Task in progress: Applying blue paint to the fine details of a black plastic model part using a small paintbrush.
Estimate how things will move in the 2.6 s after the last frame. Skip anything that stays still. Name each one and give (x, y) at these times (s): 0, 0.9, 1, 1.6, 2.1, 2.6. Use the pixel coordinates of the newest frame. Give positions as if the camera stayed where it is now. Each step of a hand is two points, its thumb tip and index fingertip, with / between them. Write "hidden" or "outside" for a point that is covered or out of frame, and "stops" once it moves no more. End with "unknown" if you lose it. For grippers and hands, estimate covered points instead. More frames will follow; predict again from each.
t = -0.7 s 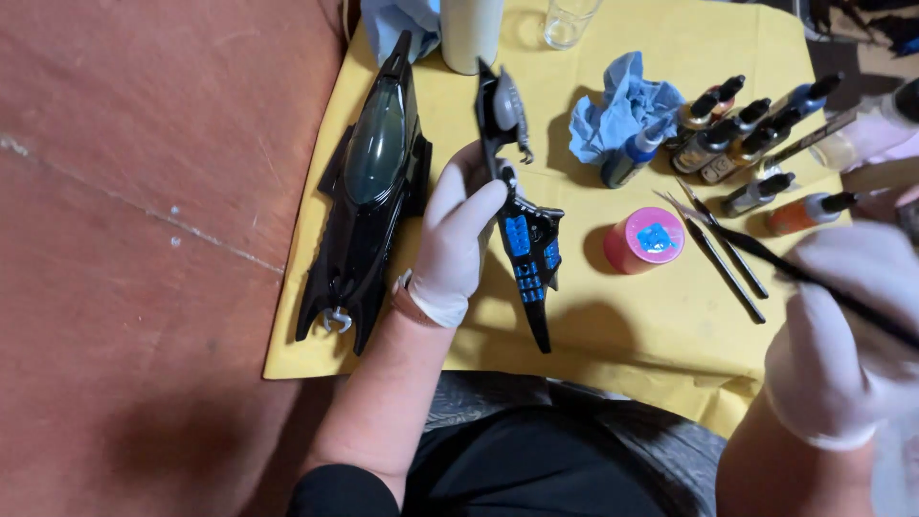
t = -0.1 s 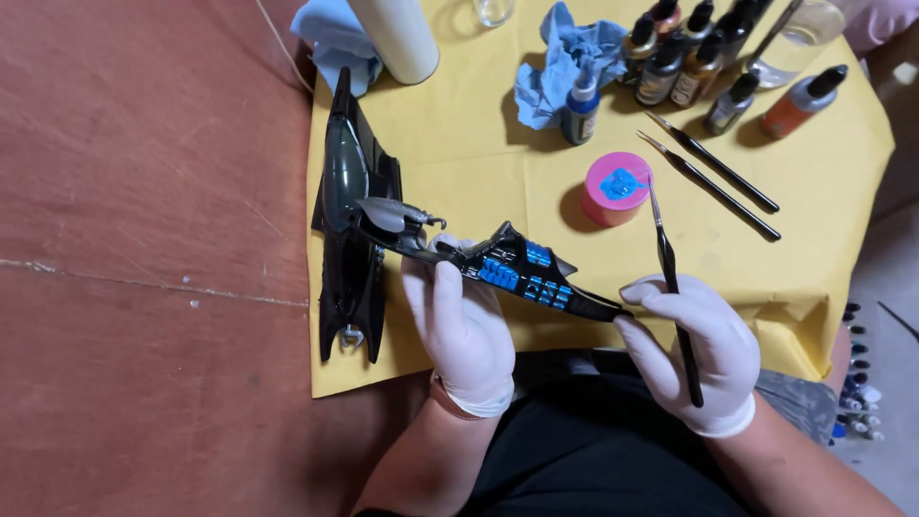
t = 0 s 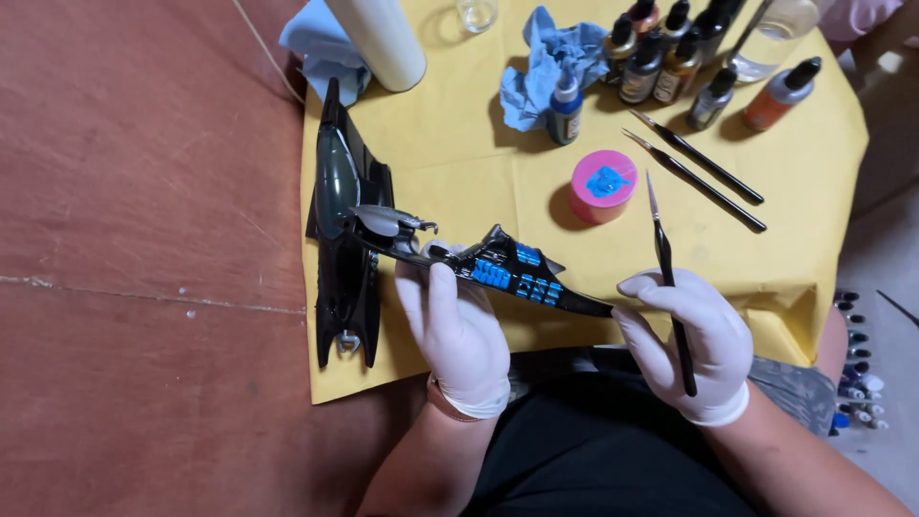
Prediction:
black plastic model part with blue details: (474, 264) (485, 266) (487, 269) (490, 274) (492, 282) (491, 272)
small black-handled paintbrush: (669, 283) (684, 299) (696, 300) (695, 287) (695, 288) (703, 299)
left hand: (441, 269)/(412, 237) (457, 265)/(425, 238) (455, 272)/(421, 243) (473, 289)/(427, 250) (494, 297)/(415, 261) (479, 296)/(421, 246)
right hand: (621, 313)/(644, 293) (622, 317)/(647, 314) (630, 314)/(659, 315) (637, 311)/(670, 303) (626, 313)/(668, 303) (627, 318)/(667, 317)

